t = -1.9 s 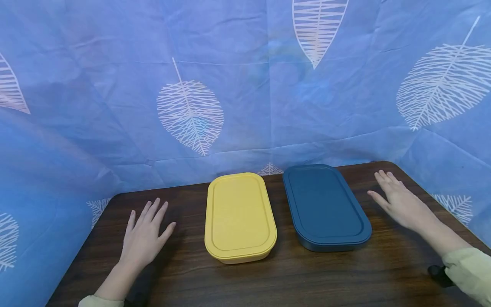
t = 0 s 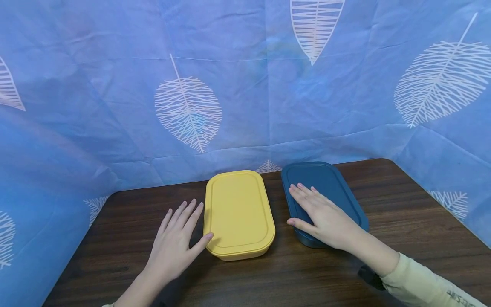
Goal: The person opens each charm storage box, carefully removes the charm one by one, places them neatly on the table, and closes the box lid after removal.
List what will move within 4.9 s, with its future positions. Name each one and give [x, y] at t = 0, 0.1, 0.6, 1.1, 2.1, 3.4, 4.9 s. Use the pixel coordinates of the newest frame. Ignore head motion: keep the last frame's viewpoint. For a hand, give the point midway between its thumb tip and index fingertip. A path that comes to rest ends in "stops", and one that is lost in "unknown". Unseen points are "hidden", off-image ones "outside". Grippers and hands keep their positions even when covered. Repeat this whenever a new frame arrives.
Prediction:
yellow box lid: [239, 211] [239, 211] [239, 211] [239, 211] [239, 211] [237, 210] [228, 206]
left hand: [214, 220] [215, 222] [219, 227] [219, 234] [220, 234] [220, 233] [208, 227]
right hand: [296, 206] [292, 209] [280, 222] [275, 227] [272, 227] [271, 225] [265, 211]

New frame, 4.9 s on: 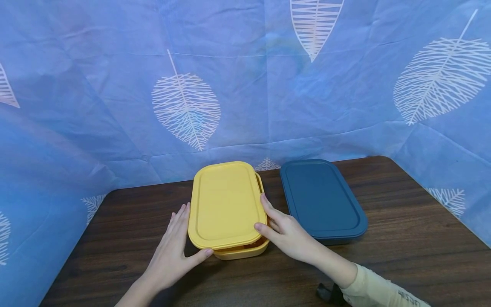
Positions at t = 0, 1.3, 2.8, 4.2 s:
yellow box lid: [227, 204] [213, 203] [195, 211] [166, 230]
left hand: [208, 226] [194, 228] [170, 209] [166, 183]
right hand: [264, 210] [251, 203] [229, 207] [186, 221]

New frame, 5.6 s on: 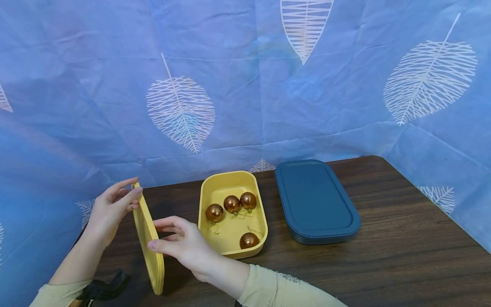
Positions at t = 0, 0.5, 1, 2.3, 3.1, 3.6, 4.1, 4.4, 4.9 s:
yellow box lid: [148, 237] [141, 240] [134, 244] [114, 241] [114, 244] [116, 244] [121, 243] stops
left hand: [145, 183] [136, 186] [127, 189] [94, 202] [85, 212] [89, 219] [91, 224] [93, 225] [97, 227]
right hand: [155, 232] [146, 238] [137, 243] [152, 267] [150, 271] [149, 266] [148, 259] stops

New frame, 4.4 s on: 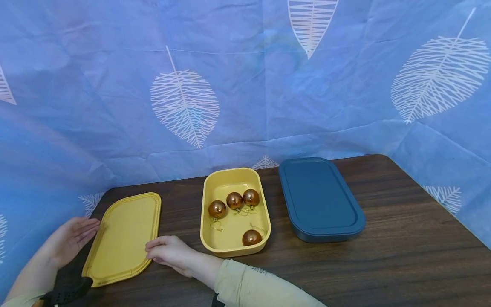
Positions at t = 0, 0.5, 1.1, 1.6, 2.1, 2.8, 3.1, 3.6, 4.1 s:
left hand: [96, 219] [100, 220] [117, 202] [150, 187] [179, 184] [234, 190] [250, 193] [275, 196] [294, 200]
right hand: [150, 252] [150, 253] [151, 246] [175, 229] [208, 207] [260, 190] [277, 187] [293, 186] [308, 187]

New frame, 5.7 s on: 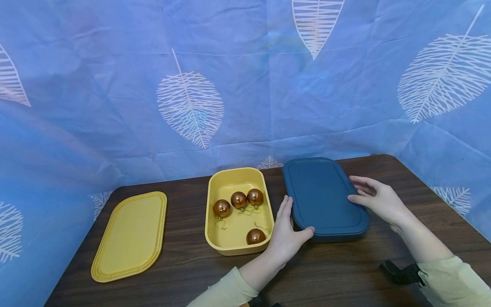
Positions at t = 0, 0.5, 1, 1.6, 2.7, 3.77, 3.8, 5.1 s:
dark blue box lid: [325, 196] [324, 196] [325, 195] [324, 194] [317, 190] [293, 187] [292, 187] [257, 190]
right hand: [356, 186] [356, 188] [356, 187] [356, 185] [354, 175] [326, 175] [326, 175] [288, 177]

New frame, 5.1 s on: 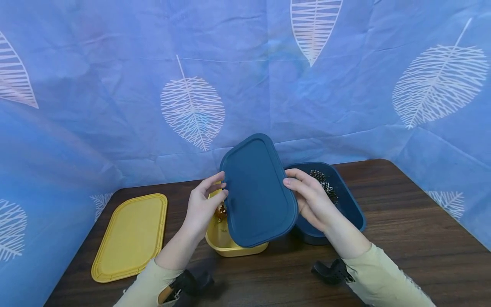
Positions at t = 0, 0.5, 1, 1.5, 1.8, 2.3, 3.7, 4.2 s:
dark blue box lid: [258, 190] [231, 194] [212, 194] [194, 201] [182, 210] [171, 221] [169, 216] [173, 219]
left hand: [232, 182] [224, 169] [208, 154] [186, 149] [181, 154] [169, 165] [142, 180] [145, 191]
right hand: [288, 179] [254, 181] [230, 183] [207, 195] [194, 204] [179, 213] [173, 265] [168, 274]

